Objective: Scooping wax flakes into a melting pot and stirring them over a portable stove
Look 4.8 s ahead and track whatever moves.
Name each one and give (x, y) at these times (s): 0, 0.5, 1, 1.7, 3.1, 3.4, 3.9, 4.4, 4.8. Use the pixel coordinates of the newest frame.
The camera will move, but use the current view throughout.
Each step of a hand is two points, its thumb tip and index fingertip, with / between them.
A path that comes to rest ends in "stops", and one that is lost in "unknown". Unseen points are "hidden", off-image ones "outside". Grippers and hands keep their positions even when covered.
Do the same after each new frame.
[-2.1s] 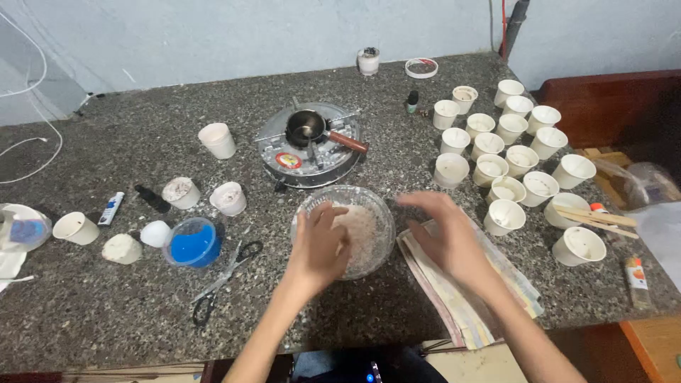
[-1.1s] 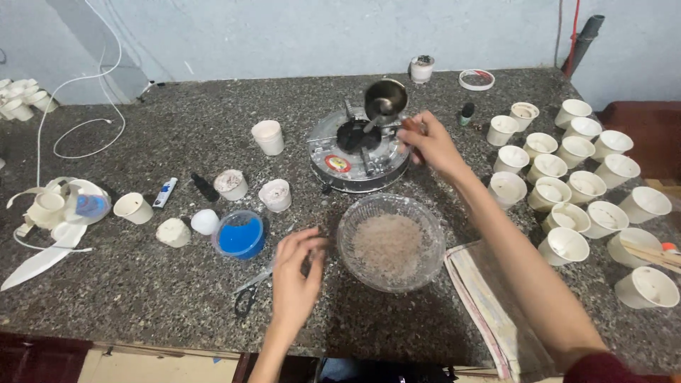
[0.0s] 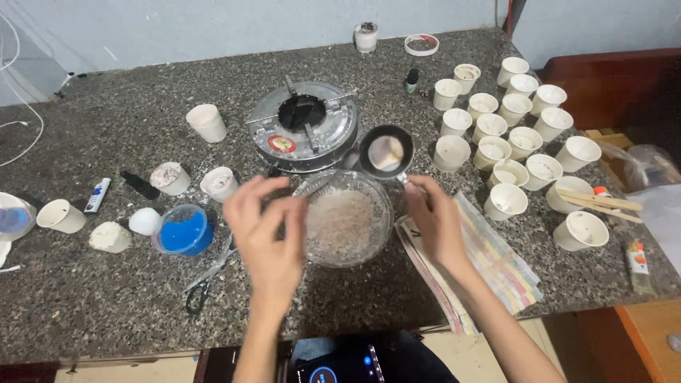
small metal pot with wooden handle: (386, 152) (379, 157) (376, 156) (352, 188) (365, 175) (360, 190) (356, 190) (368, 178) (368, 177)
metal spoon: (322, 182) (284, 213) (296, 216) (316, 184) (308, 229) (299, 196) (326, 201) (305, 202) (314, 215)
left hand: (300, 200)/(303, 211) (265, 207)/(264, 220) (277, 209)/(286, 223) (286, 181)/(295, 192) (280, 224)/(292, 240) (263, 191)/(277, 206) (315, 203)/(304, 208) (279, 199)/(279, 208) (294, 209)/(300, 221)
right hand: (407, 191)/(401, 189) (386, 213)/(390, 194) (395, 192)/(388, 187) (378, 215)/(372, 214) (392, 208)/(388, 199) (388, 223)/(382, 217) (383, 213)/(369, 214) (390, 207)/(379, 206) (387, 207)/(380, 204)

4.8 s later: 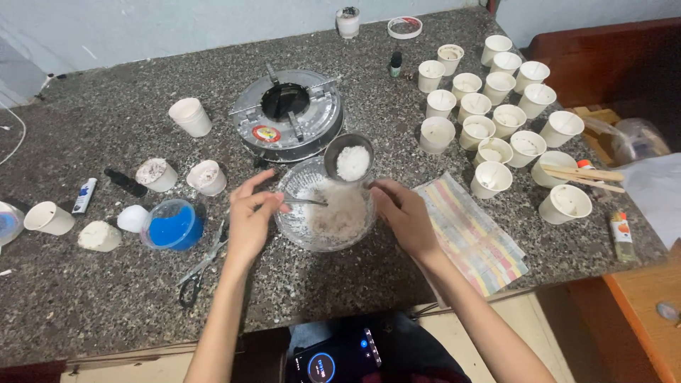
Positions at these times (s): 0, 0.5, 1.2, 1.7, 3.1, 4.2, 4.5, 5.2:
small metal pot with wooden handle: (349, 159) (339, 176) (353, 162) (349, 163) (354, 158) (341, 181) (335, 180) (352, 163)
metal spoon: (300, 201) (284, 186) (255, 192) (308, 213) (298, 196) (309, 190) (307, 196) (281, 198)
left hand: (280, 196)/(287, 207) (248, 181)/(261, 193) (243, 194)/(247, 209) (288, 213)/(293, 226) (278, 202)/(279, 208) (280, 198)/(286, 210) (284, 209)/(281, 214) (261, 205)/(259, 209)
right hand: (372, 188)/(365, 187) (363, 208)/(362, 202) (379, 192)/(371, 191) (378, 192)/(368, 191) (377, 191)/(367, 188) (373, 201)/(364, 200) (369, 200)/(357, 200) (377, 194)/(370, 190)

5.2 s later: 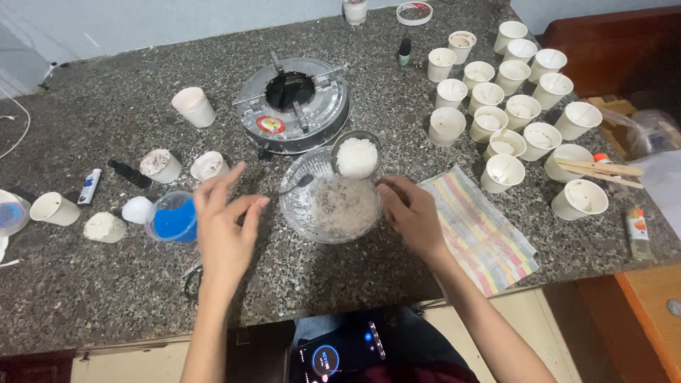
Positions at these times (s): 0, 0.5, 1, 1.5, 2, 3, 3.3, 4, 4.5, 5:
small metal pot with wooden handle: (356, 155) (351, 159) (362, 155) (341, 174) (363, 151) (395, 138) (386, 142) (372, 155) (388, 147) (406, 144)
metal spoon: (284, 191) (315, 217) (309, 190) (309, 190) (293, 206) (261, 235) (106, 291) (69, 318) stops
clear bowl of wax flakes: (331, 197) (331, 197) (331, 197) (331, 197) (331, 197) (287, 223) (127, 258) (81, 291) stops
left hand: (263, 198)/(262, 203) (296, 218)/(302, 224) (266, 199)/(278, 202) (285, 205)/(285, 206) (261, 213)/(267, 224) (246, 254)/(258, 258) (102, 326)/(108, 328) (51, 313)/(63, 302) (273, 157)/(255, 150) (273, 163)/(268, 161)
right hand: (383, 187)/(376, 183) (379, 189)/(368, 185) (392, 183)/(390, 172) (376, 196)/(364, 195) (390, 182)/(379, 181) (414, 179)/(403, 178) (404, 180)/(395, 184) (393, 186)/(386, 189) (410, 182)/(401, 179) (422, 177)/(413, 174)

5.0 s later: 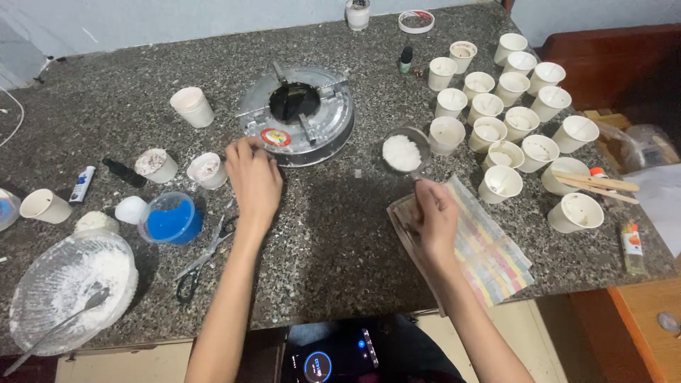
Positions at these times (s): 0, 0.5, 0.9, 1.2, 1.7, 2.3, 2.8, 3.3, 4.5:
small metal pot with wooden handle: (406, 151) (424, 141) (389, 136) (340, 121) (331, 118) (331, 114) (337, 109) (333, 108) (334, 103)
round silver portable stove: (297, 116) (306, 167) (317, 198) (318, 199) (319, 197) (318, 197) (319, 193) (319, 194) (324, 196)
left hand: (273, 165)/(267, 163) (278, 229)/(278, 229) (276, 258)/(276, 256) (298, 263)/(229, 186) (287, 258)/(248, 176) (284, 258)/(250, 180) (297, 263)/(251, 176) (286, 262)/(255, 181) (286, 254)/(271, 192)
right hand: (422, 184)/(412, 182) (434, 184)/(426, 178) (400, 182)/(398, 178) (358, 164)/(354, 156) (354, 153)/(352, 148) (354, 146)/(353, 142) (357, 141)/(357, 137) (357, 139)/(353, 136) (357, 133)/(354, 130)

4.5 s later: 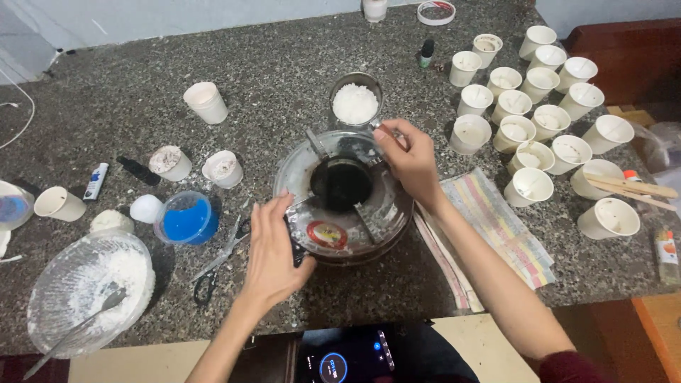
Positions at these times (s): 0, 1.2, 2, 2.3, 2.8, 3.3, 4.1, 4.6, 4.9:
small metal pot with wooden handle: (355, 100) (367, 101) (339, 146) (335, 173) (342, 173) stops
black-handled scissors: (222, 257) (222, 257) (222, 257) (222, 257) (213, 262) (213, 268) (199, 302) (152, 289) (130, 288)
left hand: (305, 257)/(290, 193) (316, 256)/(311, 269) (291, 259)/(287, 256) (223, 259)/(223, 254) (209, 295)/(203, 292) (213, 308)/(198, 298) (212, 323)/(195, 352) (214, 318)/(208, 344) (225, 275)/(236, 255)
right hand: (379, 132)/(376, 129) (382, 138)/(387, 130) (376, 166)/(369, 160) (369, 186)/(375, 176) (369, 193)/(377, 172) (325, 228)/(328, 227) (230, 228)/(232, 197) (212, 203)/(207, 191) (186, 299)/(189, 292)

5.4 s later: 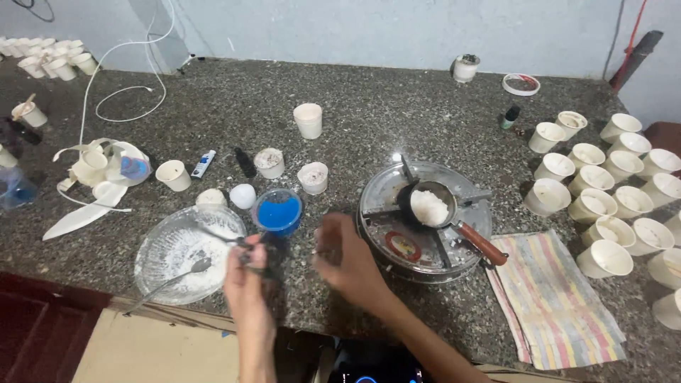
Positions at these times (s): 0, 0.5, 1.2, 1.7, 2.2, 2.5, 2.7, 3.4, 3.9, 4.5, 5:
black-handled scissors: (236, 243) (227, 249) (327, 260) (414, 228) (431, 224) (438, 222) (449, 228) (451, 229) (447, 227) (443, 239) (438, 236)
clear tub of blue wax: (278, 212) (278, 211) (386, 207) (435, 222) (432, 227) (427, 231) (426, 231) (463, 207) (472, 202) (471, 203) (461, 204)
left hand: (262, 251)/(260, 240) (255, 266)/(258, 265) (290, 305)/(265, 299) (355, 255)/(311, 261) (382, 246)/(330, 240) (390, 242)/(344, 235) (396, 240)/(364, 249) (403, 260)/(383, 266) (397, 260)/(373, 266) (387, 274)/(360, 273) (380, 274)/(365, 274)
right hand: (312, 259)/(318, 227) (260, 231)/(294, 191) (365, 238)/(405, 172) (406, 249)/(454, 189) (406, 246)/(453, 194) (402, 252)/(445, 198) (403, 254)/(446, 201) (430, 230)/(497, 179) (436, 224)/(510, 175) (434, 225)/(505, 175) (431, 228)/(497, 176)

